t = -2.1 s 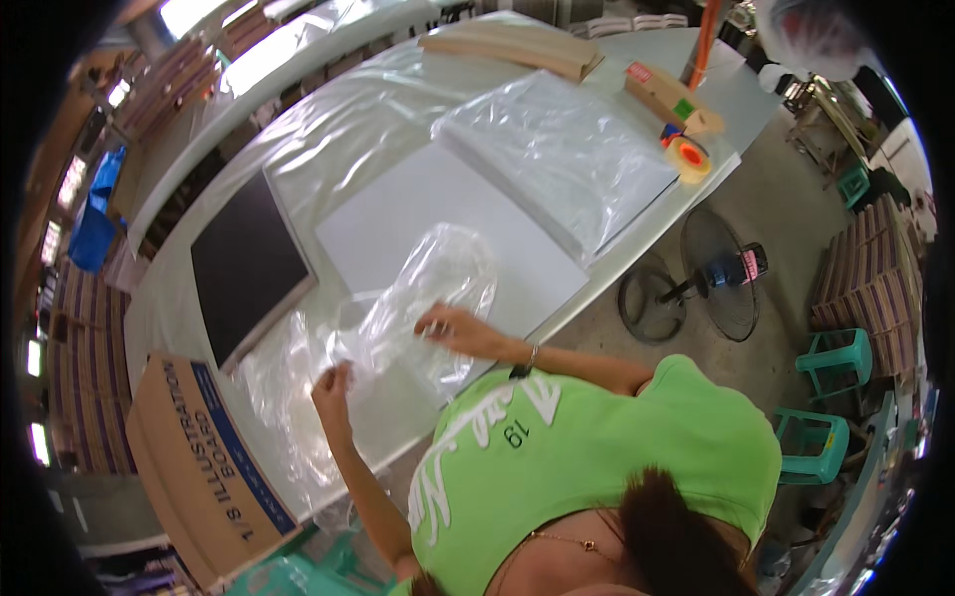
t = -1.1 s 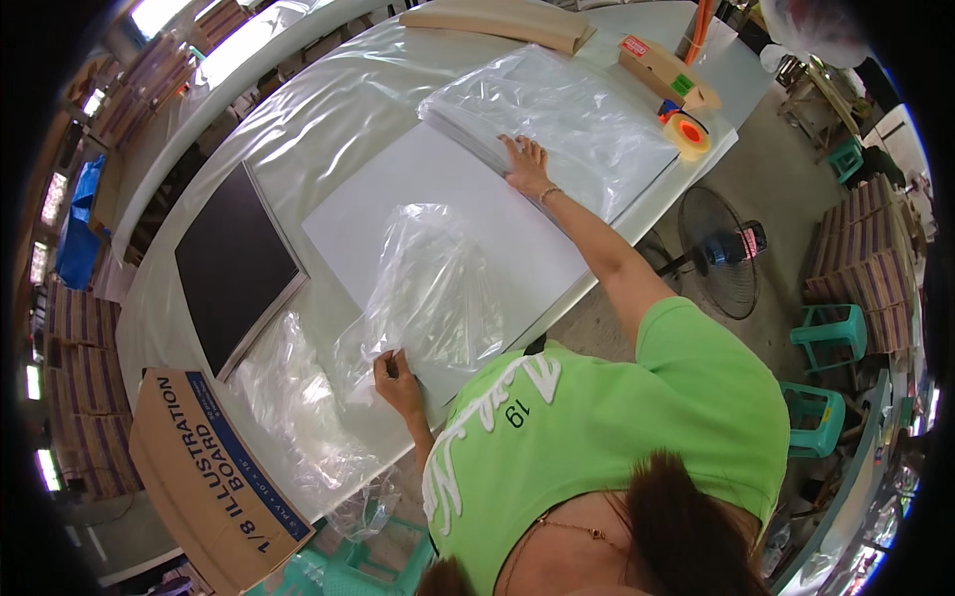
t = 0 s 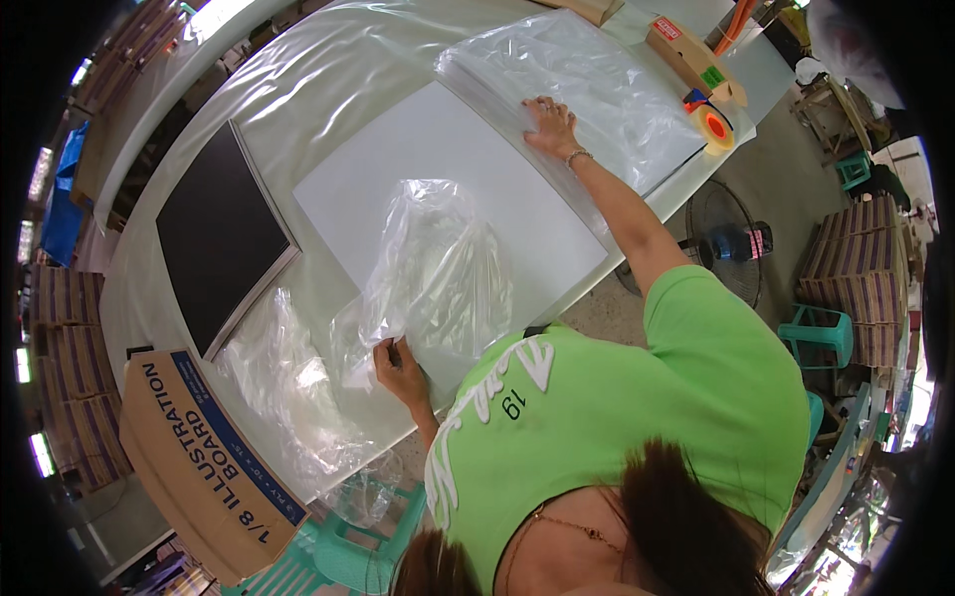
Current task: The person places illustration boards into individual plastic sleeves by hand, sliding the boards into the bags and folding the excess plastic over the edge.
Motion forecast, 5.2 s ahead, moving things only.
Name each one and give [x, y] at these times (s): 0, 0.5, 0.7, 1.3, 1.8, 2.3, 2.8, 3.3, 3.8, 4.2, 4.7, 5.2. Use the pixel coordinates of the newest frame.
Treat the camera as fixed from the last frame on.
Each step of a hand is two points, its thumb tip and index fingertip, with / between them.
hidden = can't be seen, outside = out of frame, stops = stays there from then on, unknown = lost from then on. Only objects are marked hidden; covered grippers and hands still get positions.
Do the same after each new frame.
clear plastic sleeve: [433, 276] [427, 271] [431, 278] [429, 304] [433, 298] [412, 270] [490, 364] [448, 419] [436, 420] [434, 397] [427, 404] [438, 416]
left hand: [400, 338]/[397, 341] [391, 331]/[395, 329] [382, 315]/[394, 312] [371, 329]/[386, 324] [375, 325]/[393, 309] [271, 378]/[270, 366] [287, 395]/[292, 384] [444, 329]/[441, 311] [414, 338]/[428, 325] [381, 306]/[428, 301] [395, 328]/[412, 324] [412, 346]/[418, 335]
right hand: [526, 137]/[524, 105] [520, 137]/[517, 101] [464, 174]/[452, 140] [405, 300]/[402, 291] [434, 310]/[413, 297] [617, 164]/[607, 162] [819, 203]/[798, 192] [458, 367]/[444, 313] [454, 323]/[446, 321] [444, 316]/[441, 305] [446, 311]/[440, 299] [433, 340]/[423, 329]

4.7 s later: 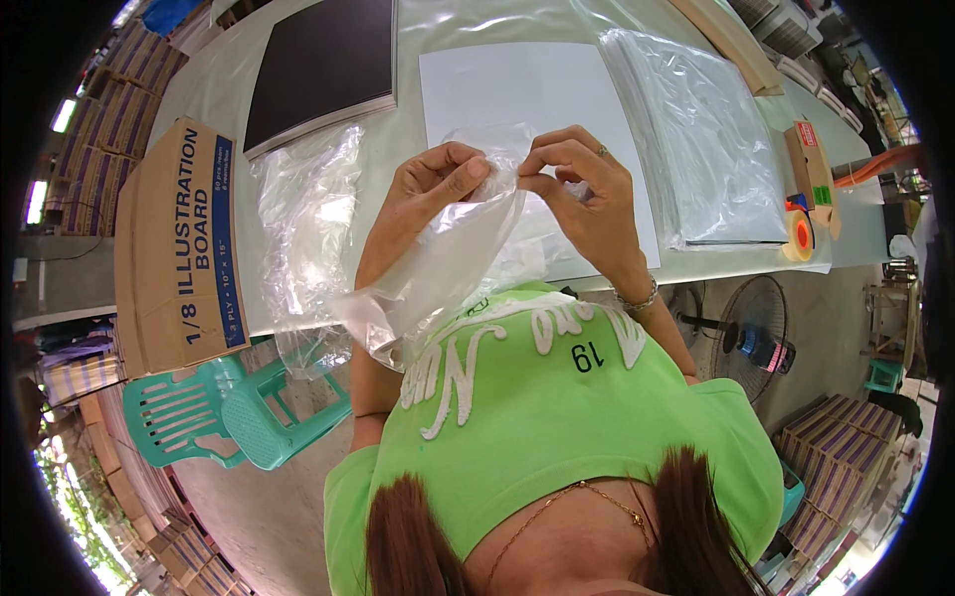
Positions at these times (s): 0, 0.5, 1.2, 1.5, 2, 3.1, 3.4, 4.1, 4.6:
clear plastic sleeve: [455, 253] [463, 263] [466, 214] [478, 274] [516, 228] [397, 349] [542, 278] [535, 414] [627, 342]
left hand: [480, 159]/[490, 174] [489, 176]/[495, 179] [435, 138]/[411, 110] [409, 226]/[430, 211] [395, 261]/[435, 266] [234, 361]/[258, 325] [442, 377]/[434, 340] [425, 494]/[416, 476] [523, 425]/[514, 373]
right hand: [528, 180]/[532, 164] [506, 191]/[507, 171] [548, 177]/[549, 171] [560, 340]/[528, 325] [622, 153]/[613, 149] [585, 322]/[546, 299] [650, 173]/[629, 151] [634, 275]/[611, 275] [721, 228]/[699, 237]

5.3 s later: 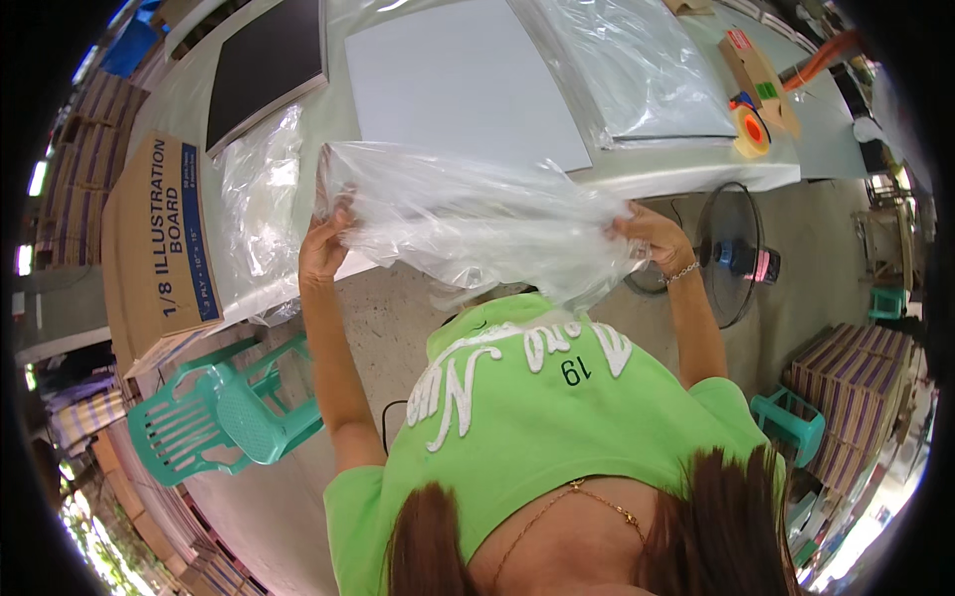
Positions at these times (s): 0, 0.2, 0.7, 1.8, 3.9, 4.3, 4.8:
clear plastic sleeve: [477, 216] [514, 212] [461, 200] [501, 221] outside outside outside
clear plastic sleeve: hidden hidden [533, 281] [560, 261] [551, 84] [582, 26] [579, 11]
black and white illustration board: [460, 92] [460, 92] [460, 92] [460, 92] [455, 48] [444, 28] [440, 15]
left hand: [347, 217]/[333, 178] [388, 247]/[395, 216] [307, 214]/[336, 203] [391, 250]/[389, 230] [168, 22]/[158, 12] [94, 89]/[109, 68] [129, 62]/[160, 29]
right hand: [621, 198]/[600, 200] [654, 191]/[633, 178] [623, 194]/[596, 197] [616, 210]/[624, 190] [745, 2]/outside outside outside

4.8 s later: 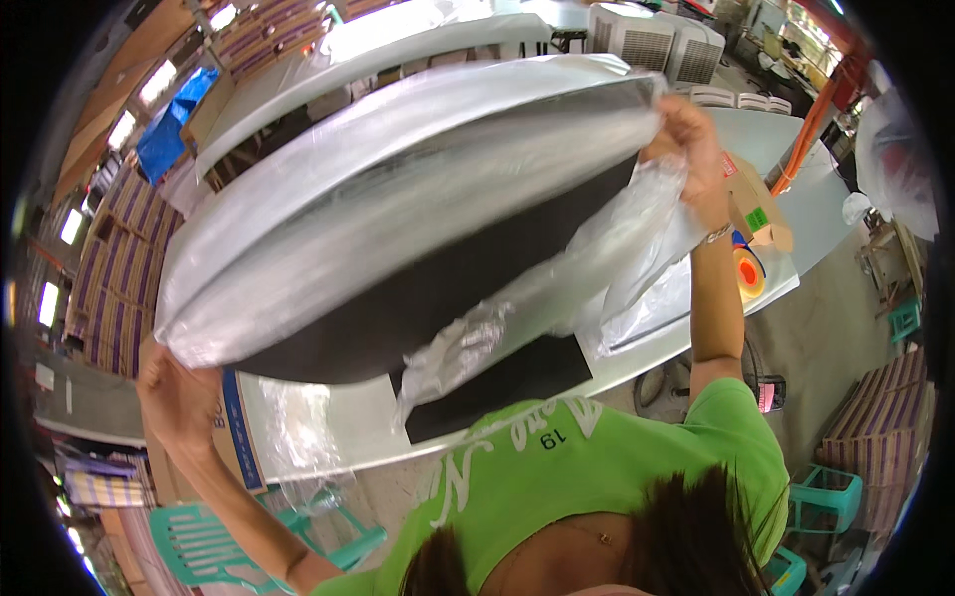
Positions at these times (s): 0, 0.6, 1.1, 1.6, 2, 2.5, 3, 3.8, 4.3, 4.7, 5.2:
clear plastic sleeve: [403, 201] [419, 229] [440, 289] [534, 424] [536, 432] [521, 412] [535, 417] [540, 192] [616, 216] [620, 235] [620, 235]
clear plastic sleeve: [560, 283] [526, 323] [519, 363] hidden hidden hidden hidden [570, 362] [629, 331] [616, 318] [536, 269]
black and white illustration board: [433, 261] [428, 247] [441, 291] [535, 426] [537, 433] [522, 414] [535, 418] [539, 193] [615, 220] [622, 235] [622, 235]
left hand: [154, 354]/[170, 312] [262, 361]/[267, 333] [356, 387]/[359, 381] [376, 389]/[373, 382] [382, 390]/[379, 388] [372, 413]/[376, 410] [392, 399]/[397, 407] [486, 330]/[478, 323] [600, 320]/[591, 308] [550, 314]/[550, 300] [421, 325]/[419, 242]
right hand: [655, 101]/[643, 99] [614, 191]/[609, 188] [592, 289]/[597, 289] [576, 298]/[564, 294] [562, 306]/[555, 305] [585, 307]/[568, 298] [569, 322]/[561, 318] [674, 295]/[677, 290] [723, 269]/[725, 269] [713, 226]/[718, 221] [639, 146]/[600, 146]

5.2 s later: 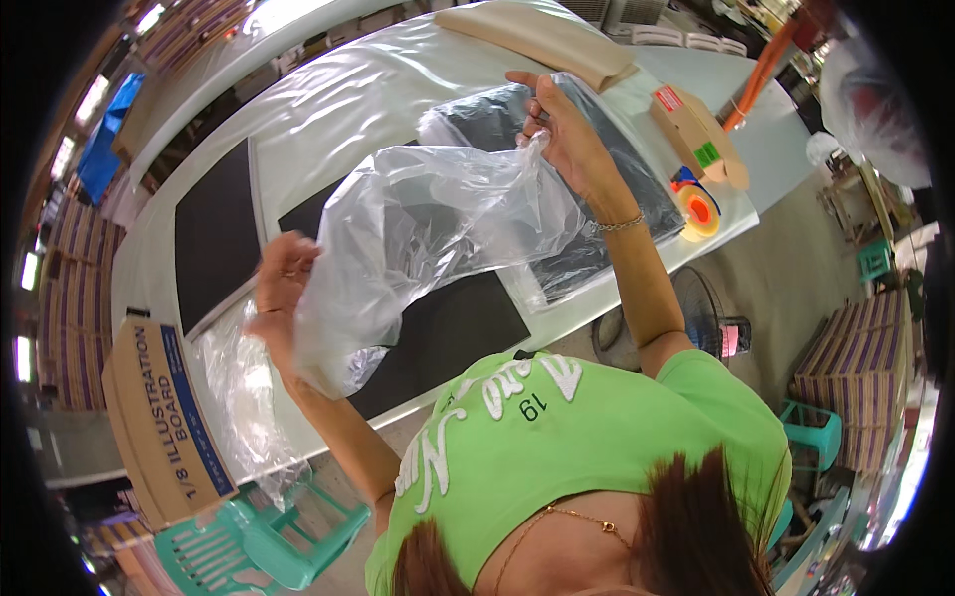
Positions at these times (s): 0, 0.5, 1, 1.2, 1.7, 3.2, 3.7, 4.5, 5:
clear plastic sleeve: [425, 231] [429, 282] [392, 310] [401, 310] [390, 313] [354, 319] [357, 353] [340, 341] [422, 295]
left hand: [292, 313]/[295, 221] [349, 241]/[352, 238] [315, 291]/[305, 266] [341, 300]/[322, 270] [337, 293]/[338, 285] [264, 301]/[275, 299] [358, 310]/[368, 275] [227, 302]/[250, 276] [336, 338]/[368, 333]
right hand: [551, 77]/[510, 83] [384, 257]/[356, 194] [386, 228]/[381, 206] [386, 238]/[381, 216] [395, 240]/[385, 223] [464, 184]/[457, 174] [386, 239]/[394, 242] [487, 276]/[422, 326] [578, 174]/[535, 152]

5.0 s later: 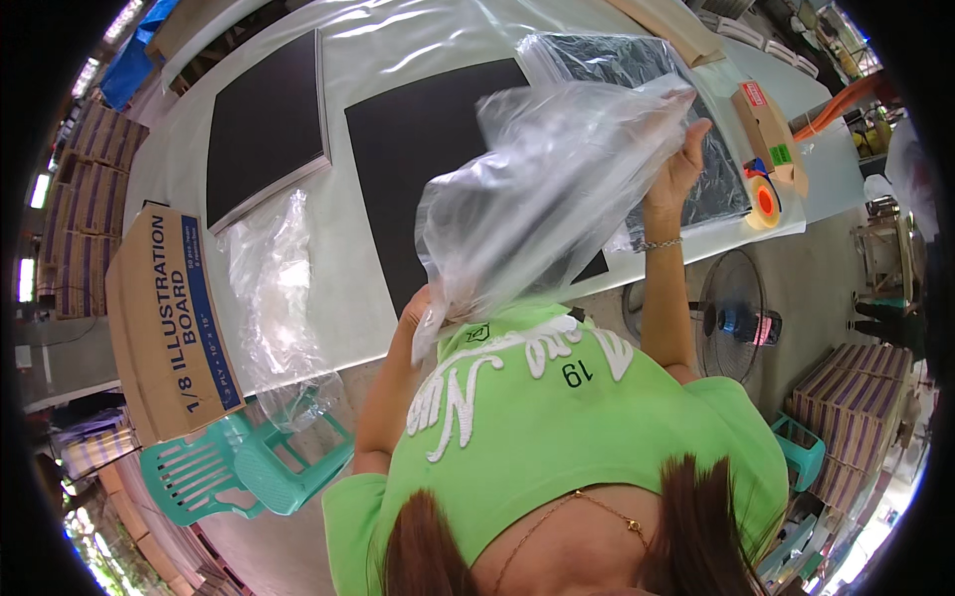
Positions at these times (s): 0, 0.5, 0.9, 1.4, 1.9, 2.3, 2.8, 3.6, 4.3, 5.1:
clear plastic sleeve: [537, 201] [469, 268] [427, 303] [552, 269] [493, 311] [519, 327] [516, 326] [479, 234] outside [591, 142]
black and white illustration board: [455, 179] [455, 179] [455, 179] [455, 179] [455, 179] [483, 231] [481, 235] [462, 187] [509, 143] [584, 184]
left hand: [414, 235]/[447, 237] [296, 225]/[323, 208] [256, 257]/[278, 236] [408, 374]/[438, 349] [376, 353]/[369, 338] [414, 368]/[400, 318] [418, 377]/[400, 328] [298, 321]/[292, 285] unknown
right hand: [710, 130]/[684, 98] [638, 227]/[576, 268] [560, 262]/[522, 299] [700, 164]/[662, 150] [605, 267]/[597, 247] [623, 289]/[610, 252] [627, 289]/[610, 254] [673, 166]/[653, 133] [778, 1]/outside [858, 145]/[818, 87]

